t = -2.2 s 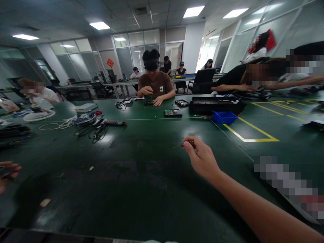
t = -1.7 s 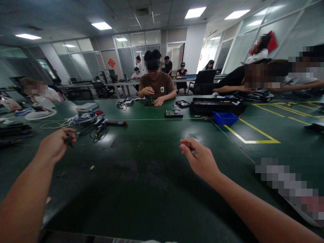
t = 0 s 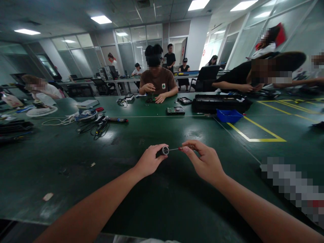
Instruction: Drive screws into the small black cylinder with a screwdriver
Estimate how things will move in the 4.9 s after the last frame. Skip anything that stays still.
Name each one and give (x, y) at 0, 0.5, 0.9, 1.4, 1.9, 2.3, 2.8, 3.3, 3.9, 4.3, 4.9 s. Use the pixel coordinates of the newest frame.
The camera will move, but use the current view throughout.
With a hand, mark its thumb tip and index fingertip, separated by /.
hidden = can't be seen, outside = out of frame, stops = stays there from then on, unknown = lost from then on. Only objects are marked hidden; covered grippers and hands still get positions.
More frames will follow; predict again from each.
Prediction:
right hand: (184, 148)/(181, 145) (182, 148)/(182, 147) (184, 148)/(181, 149) (186, 145)/(181, 146) (184, 146)/(179, 148) (184, 146)/(179, 145) (183, 147)/(179, 144) (181, 149)/(180, 145) (187, 141)/(184, 144) (187, 142)/(184, 144) (186, 144)/(183, 145)

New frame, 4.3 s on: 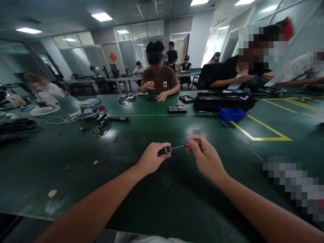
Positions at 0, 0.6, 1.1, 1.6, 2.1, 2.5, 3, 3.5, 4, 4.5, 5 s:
small red-handled screwdriver: (186, 145) (185, 146) (185, 149) (184, 149) (184, 149) (184, 149) (184, 150) (184, 151) (184, 152) (183, 150) (189, 143)
right hand: (191, 141)/(187, 143) (189, 143)/(186, 143) (188, 144)/(184, 145) (187, 147)/(181, 140) (186, 146)/(182, 138) (187, 145)/(183, 141) (187, 144)/(183, 148) (186, 145)/(183, 146) (187, 145)/(183, 144) (185, 147)/(183, 144) (194, 136)/(191, 139)

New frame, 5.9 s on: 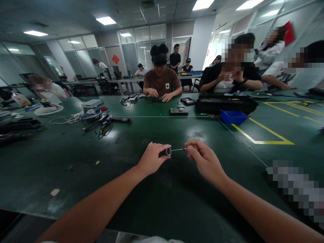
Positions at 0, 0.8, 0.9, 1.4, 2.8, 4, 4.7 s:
right hand: (188, 146)/(185, 147) (190, 145)/(185, 142) (191, 144)/(185, 144) (187, 147)/(185, 145) (193, 139)/(189, 143) (190, 144)/(185, 143) (189, 145)/(184, 143)

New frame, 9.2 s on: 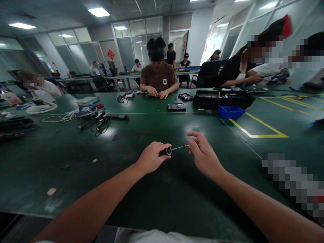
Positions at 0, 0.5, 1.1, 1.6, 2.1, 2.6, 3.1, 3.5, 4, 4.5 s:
left hand: (170, 157)/(172, 146) (165, 152)/(168, 142) (167, 152)/(169, 142) (168, 152)/(169, 142) (167, 153)/(169, 142) (167, 153)/(169, 143) (168, 155)/(170, 145) (169, 155)/(171, 145) (168, 153)/(170, 143) (168, 152)/(170, 143)
right hand: (189, 139)/(186, 135) (192, 134)/(189, 139) (187, 137)/(184, 141) (185, 139)/(186, 144) (188, 141)/(185, 133) (187, 141)/(183, 139) (188, 139)/(183, 140) (188, 139)/(186, 143) stops

